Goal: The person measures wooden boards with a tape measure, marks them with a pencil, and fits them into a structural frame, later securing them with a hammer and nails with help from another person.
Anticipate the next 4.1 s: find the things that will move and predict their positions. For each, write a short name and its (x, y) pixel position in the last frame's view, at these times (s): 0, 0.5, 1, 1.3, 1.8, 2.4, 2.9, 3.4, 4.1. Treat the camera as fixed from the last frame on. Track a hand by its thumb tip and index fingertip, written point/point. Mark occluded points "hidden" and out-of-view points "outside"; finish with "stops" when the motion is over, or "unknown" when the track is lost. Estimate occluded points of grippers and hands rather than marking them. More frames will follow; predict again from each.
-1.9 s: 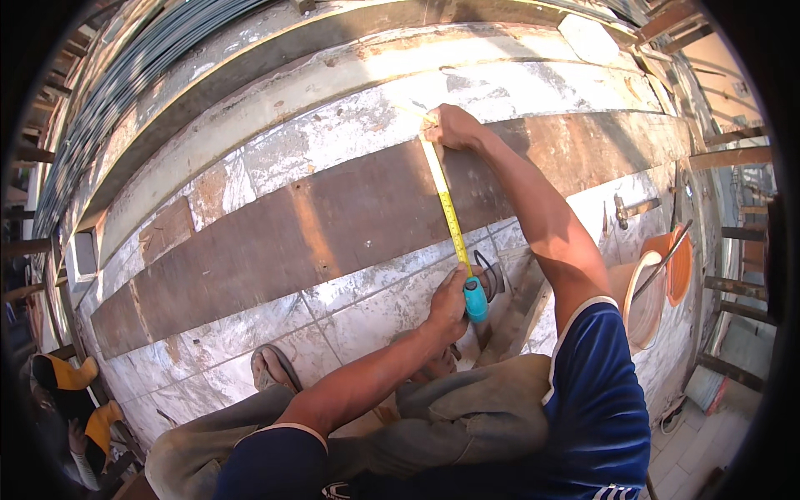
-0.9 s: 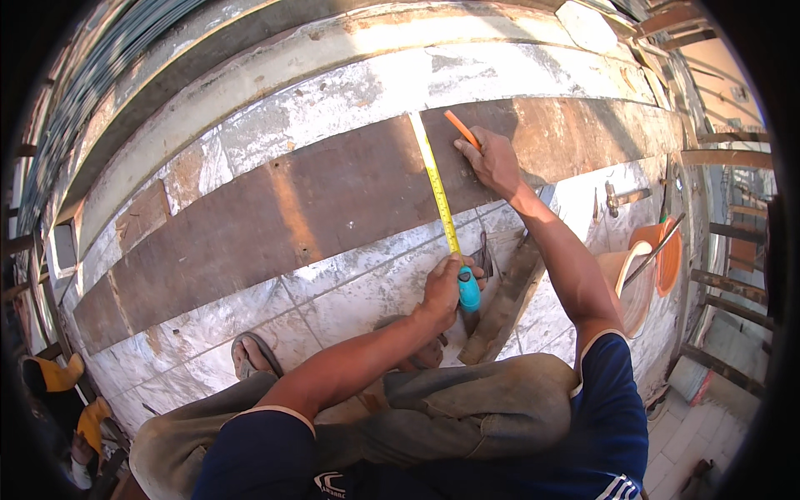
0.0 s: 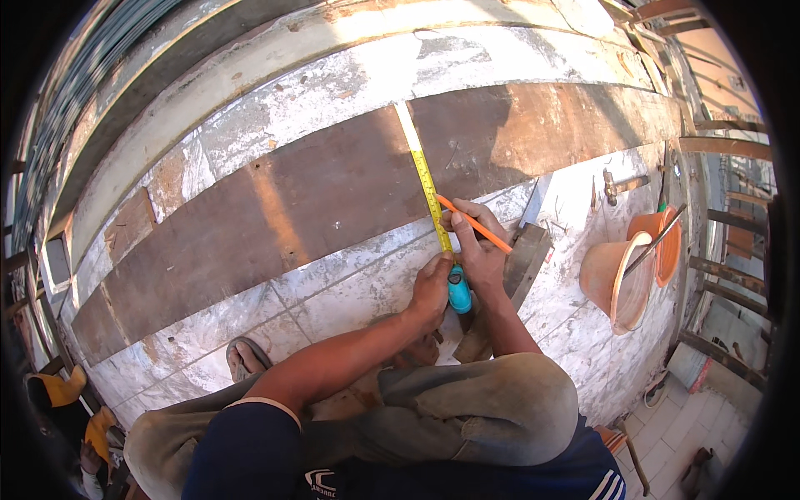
turquoise tape measure: (459, 292) (457, 299) (455, 300) (454, 301) (404, 276) (340, 288) stops
orange carpenter pencil: (475, 225) (449, 230) (445, 231) (447, 231) (486, 268) (423, 264) stops
wooden-handled hammer: (625, 185) (625, 185) (625, 185) (625, 185) (625, 185) (625, 185) (619, 189) (602, 197) (618, 282)
small steel nail: hidden hidden hidden hidden hidden (565, 221) (411, 154) (419, 162) (430, 174)
left hand: (446, 253)/(462, 255) (447, 260)/(461, 251) (447, 261)/(461, 254) (447, 262)/(460, 256) (427, 264)/(418, 250) (439, 246)/(432, 236) (422, 152)/(416, 151) (455, 153)/(445, 150) (431, 168)/(434, 167)
right hand: (459, 214)/(454, 204) (441, 227)/(440, 208) (437, 227)/(436, 209) (439, 226)/(438, 208) (473, 260)/(484, 239) (567, 229)/(573, 221) (592, 172)/(601, 180) (598, 197)/(597, 184) (665, 267)/(625, 235)

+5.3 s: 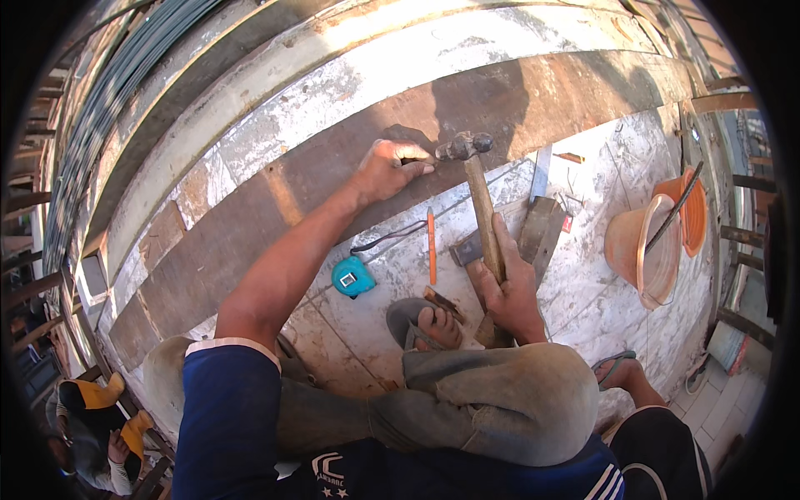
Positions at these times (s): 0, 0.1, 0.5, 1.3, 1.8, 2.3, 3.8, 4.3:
long brown wooden board: (369, 162) (369, 162) (369, 162) (369, 162) (369, 162) (369, 162) (369, 162) (294, 208)
wooden-handled hammer: (484, 219) (520, 202) (519, 201) (556, 223) (479, 233) (478, 229) hidden hidden
left hand: (429, 168)/(431, 161) (427, 167)/(428, 159) (429, 163)/(429, 157) (389, 110)/(363, 109) (386, 112)/(360, 112) (381, 112)/(356, 114) (402, 109)/(378, 122) (330, 130)/(307, 149)
right hand: (486, 268)/(505, 219) (509, 256)/(538, 209) (510, 260)/(535, 211) (520, 257)/(569, 219) (492, 265)/(520, 218) (486, 252)/(507, 208) (574, 119)/(563, 120) (526, 129)/(518, 128)

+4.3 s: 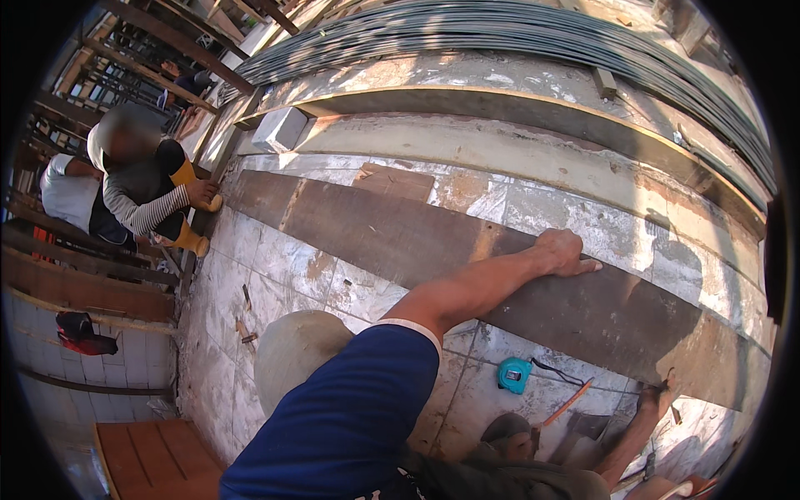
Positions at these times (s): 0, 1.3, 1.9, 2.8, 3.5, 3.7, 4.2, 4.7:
turquoise tape measure: (514, 374) (516, 370) (509, 404) (585, 364) (635, 370) stops
long brown wooden board: (525, 287) (649, 309) stops
short dark wooden block: hidden (615, 459) outside hidden hidden hidden hidden hidden
metal try square with red handle: (672, 429) (672, 429) (672, 429) (672, 429) (699, 449) (692, 469) (696, 472) (685, 471)
left hand: (597, 268)/(567, 257) (519, 373)/(553, 368) (497, 390)/(529, 394) (580, 385)/(618, 363) (639, 398)/(660, 370) stops
right hand: (673, 371)/(670, 364) (590, 441)/(625, 449) outside (661, 451)/(662, 451) (657, 441)/(664, 435) (655, 456)/(660, 454) (665, 456)/(665, 460) (656, 456)/(661, 443)

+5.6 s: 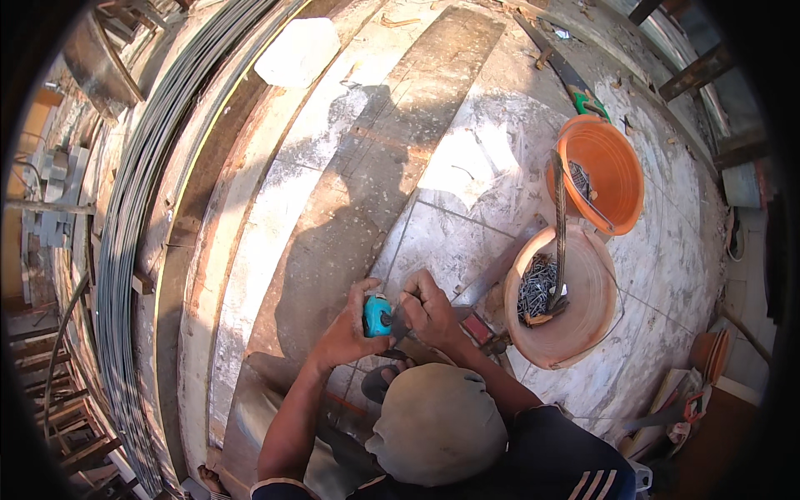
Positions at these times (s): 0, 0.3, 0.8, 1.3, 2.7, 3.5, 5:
turquoise tape measure: (378, 315) (365, 310) (231, 290) (288, 169) (392, 64) (399, 64) (320, 137)
left hand: (393, 340)/(378, 285) (387, 312)/(376, 269) (239, 262)/(246, 270) (298, 145)/(297, 152) (412, 50)/(413, 54) (412, 52)/(414, 58) (369, 143)/(371, 128)
right hand: (405, 296)/(409, 297) (370, 302)/(376, 297) (425, 166)/(433, 171) (464, 181)/(478, 171) (465, 77)/(472, 72) (467, 75)/(477, 69) (414, 123)/(413, 124)

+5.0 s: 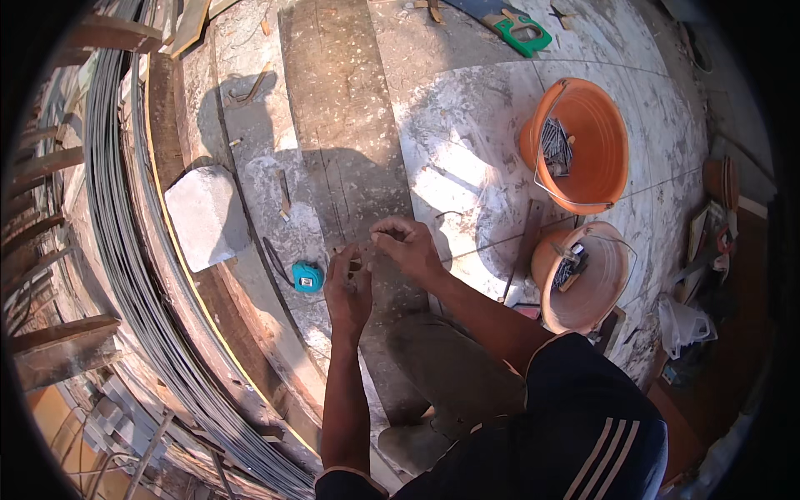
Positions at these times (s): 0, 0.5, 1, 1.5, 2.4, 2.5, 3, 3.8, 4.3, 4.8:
wooden-handled hatchet: hidden (495, 336) (510, 354) (491, 304) (405, 56) (396, 50) (388, 70) (392, 99) (400, 98) (444, 152)
small steel nail: (369, 244) (384, 287) (370, 128) (362, 78) (369, 79) (364, 80) (371, 82) (354, 84) stops
left hand: (357, 267)/(346, 250) (384, 291)/(383, 284) (369, 132)/(368, 125) (362, 79)/(358, 77) (368, 81)/(365, 79) (366, 81)/(364, 78) (370, 82)/(366, 80) (344, 92)/(322, 80) stops
right hand: (380, 224)/(378, 222) (500, 329)/(506, 319) (502, 356)/(503, 342) (492, 327)/(494, 288) (428, 137)/(440, 74) (421, 128)/(435, 65) (410, 136)/(410, 78) (421, 144)/(415, 87) (419, 140)/(417, 89) (438, 181)/(451, 147)

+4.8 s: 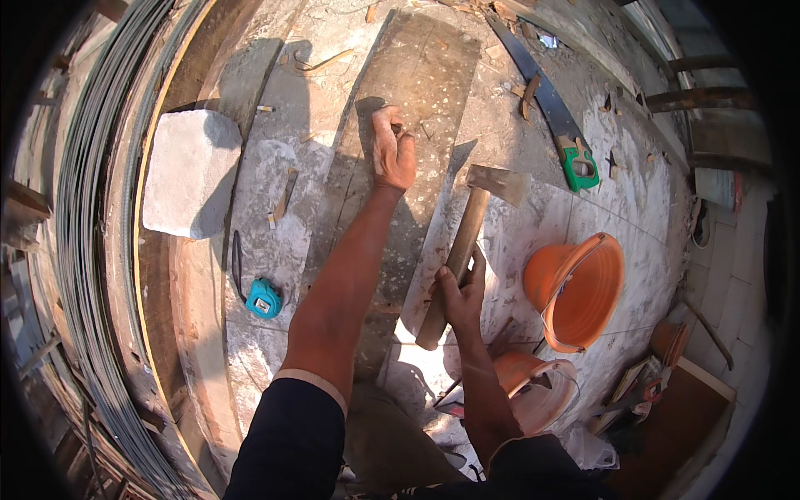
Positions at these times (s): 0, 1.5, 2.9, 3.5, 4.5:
long brown wooden board: (390, 281) (310, 436) outside outside (222, 478)
wooden-handled hatchet: (465, 244) (443, 241) stops
left hand: (408, 130)/(398, 107) outside/(330, 497) outside outside (217, 482)/(222, 485)
right hand: (445, 267)/(470, 240) (347, 394)/(351, 383) (254, 421)/(272, 405) (286, 403)/(304, 371) (220, 408)/(219, 394)

